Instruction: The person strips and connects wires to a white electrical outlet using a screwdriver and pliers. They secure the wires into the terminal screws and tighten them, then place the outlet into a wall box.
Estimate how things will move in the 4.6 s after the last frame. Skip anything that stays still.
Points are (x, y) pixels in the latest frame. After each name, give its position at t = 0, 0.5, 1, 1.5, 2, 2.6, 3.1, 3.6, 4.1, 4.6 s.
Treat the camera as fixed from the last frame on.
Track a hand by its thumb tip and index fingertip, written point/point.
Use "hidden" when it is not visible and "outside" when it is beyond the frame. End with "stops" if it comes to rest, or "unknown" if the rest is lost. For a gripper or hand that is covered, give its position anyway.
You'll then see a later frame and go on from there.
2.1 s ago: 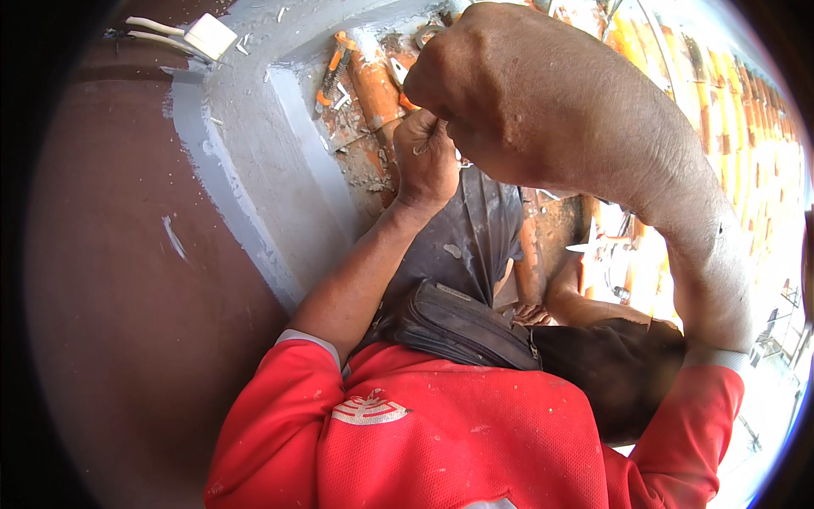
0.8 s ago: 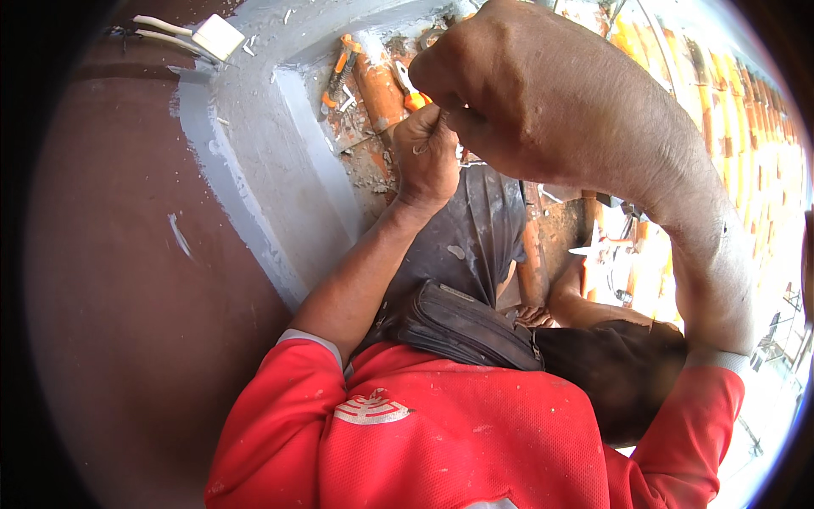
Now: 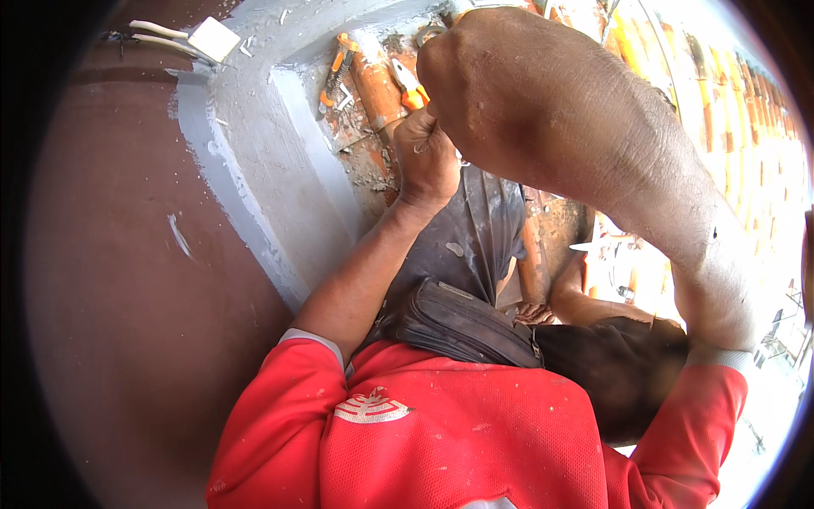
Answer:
red-capped tester screwdriver: hidden hidden hidden hidden (439, 89) (455, 77) (448, 82) (442, 93) (434, 105) (436, 67)
white outlet module with attached cable: hidden hidden (451, 155) (452, 151) (453, 147) (447, 137) (446, 139) (441, 148) (444, 141) (438, 136)
left hand: (452, 107)/(465, 128) (441, 103)/(457, 126) (441, 102)/(454, 129) (452, 114)/(461, 122) (438, 102)/(443, 126) (417, 87)/(443, 122) (420, 90)/(442, 123) (418, 90)/(445, 101) (414, 93)/(437, 102) (417, 85)/(439, 106)
right hand: (482, 133)/(486, 170) (455, 111)/(434, 90) (492, 151)/(460, 132) (466, 123)/(445, 96) (428, 112)/(430, 63) (431, 103)/(445, 43) (436, 111)/(433, 56) (436, 122)/(382, 71) (426, 110)/(363, 50) (437, 76)/(385, 18)

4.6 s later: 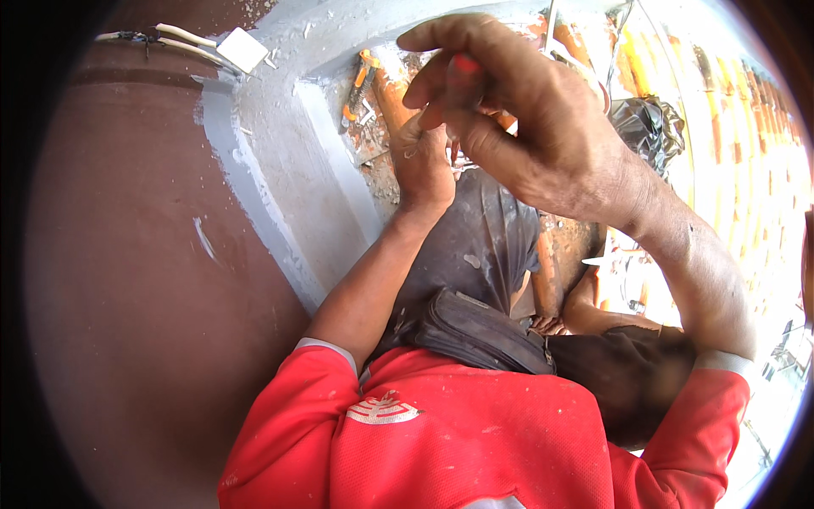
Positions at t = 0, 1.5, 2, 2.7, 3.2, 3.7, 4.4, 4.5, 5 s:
red-capped tester screwdriver: (460, 92) (503, 117) (532, 112) (507, 21) (492, 55) (488, 57) (439, 90) stops
white outlet module with attached cable: (458, 153) (440, 134) (442, 118) (429, 108) (427, 107) (424, 106) (431, 121) (424, 115) (423, 109)
left hand: (439, 103)/(459, 124) (375, 74)/(421, 116) (463, 138)/(438, 79) (442, 114)/(431, 85) (442, 115)/(436, 88) (439, 116)/(432, 87) (442, 120)/(441, 90) (443, 115)/(439, 85) (438, 113)/(433, 92)
right hand: (461, 100)/(414, 43) (463, 149)/(490, 118) (476, 135)/(487, 127) outside (443, 68)/(482, 33) (438, 72)/(472, 36) (454, 76)/(453, 62) (437, 87)/(437, 70) (460, 86)/(470, 62)

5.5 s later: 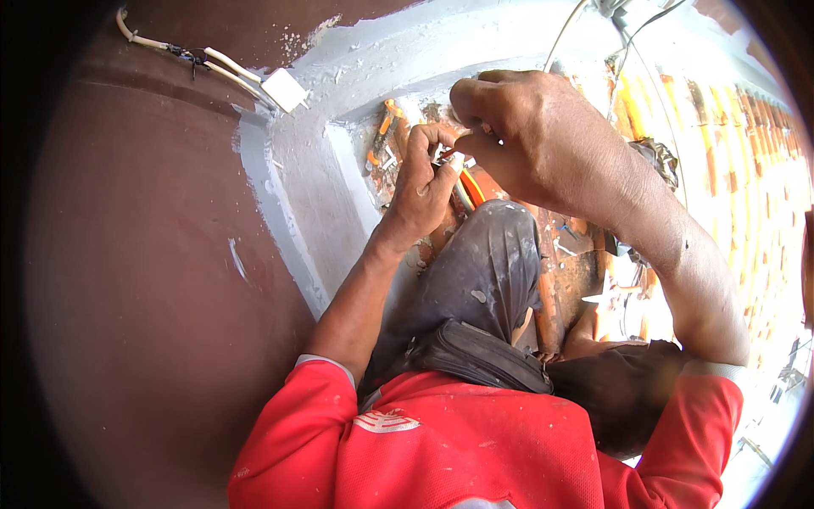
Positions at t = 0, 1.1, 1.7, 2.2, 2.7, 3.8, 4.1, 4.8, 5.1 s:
red-capped tester screwdriver: (463, 144) (463, 134) (442, 121) (444, 116) (534, 148) hidden hidden hidden hidden
white outlet module with attached cable: (444, 155) (439, 145) (439, 138) (446, 130) (437, 117) (451, 132) (472, 146) (494, 168) (494, 168)
left hand: (452, 159)/(451, 139) (452, 152)/(450, 133) (450, 143)/(449, 128) (456, 133)/(452, 122) (447, 118)/(439, 104) (449, 138)/(436, 115) (457, 142)/(444, 116) (501, 327)/(523, 307) (493, 321)/(508, 300)
right hand: (464, 132)/(489, 123) (466, 130)/(484, 122) (443, 119)/(450, 108) (458, 104)/(474, 102) (529, 147)/(532, 142) (534, 385)/(526, 364) (539, 384)/(538, 368) (519, 376)/(508, 345) (508, 386)/(504, 368)

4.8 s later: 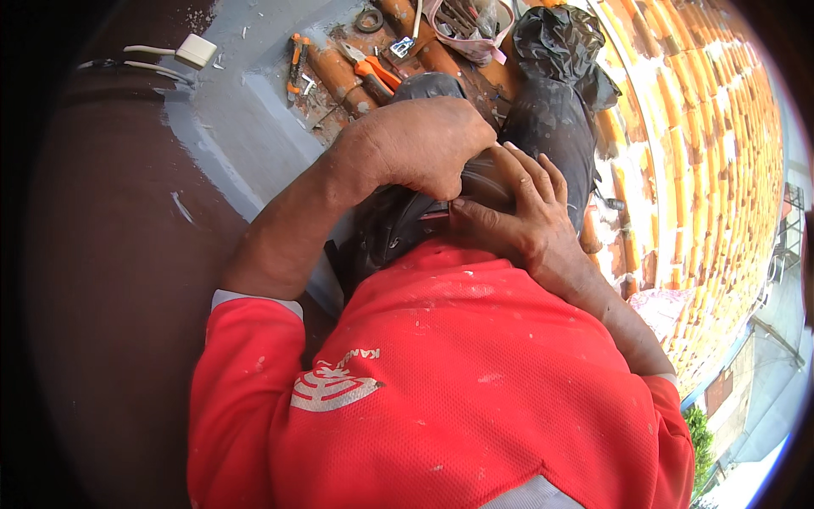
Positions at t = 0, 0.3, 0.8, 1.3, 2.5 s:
left hand: (450, 176)/(468, 153) (440, 173)/(450, 151) (429, 182)/(434, 162) (425, 184)/(429, 166) (413, 197)/(420, 175)
right hand: (492, 228)/(465, 194) (484, 242)/(470, 220) (477, 253)/(469, 237) (479, 250)/(482, 238) (435, 254)/(417, 239)

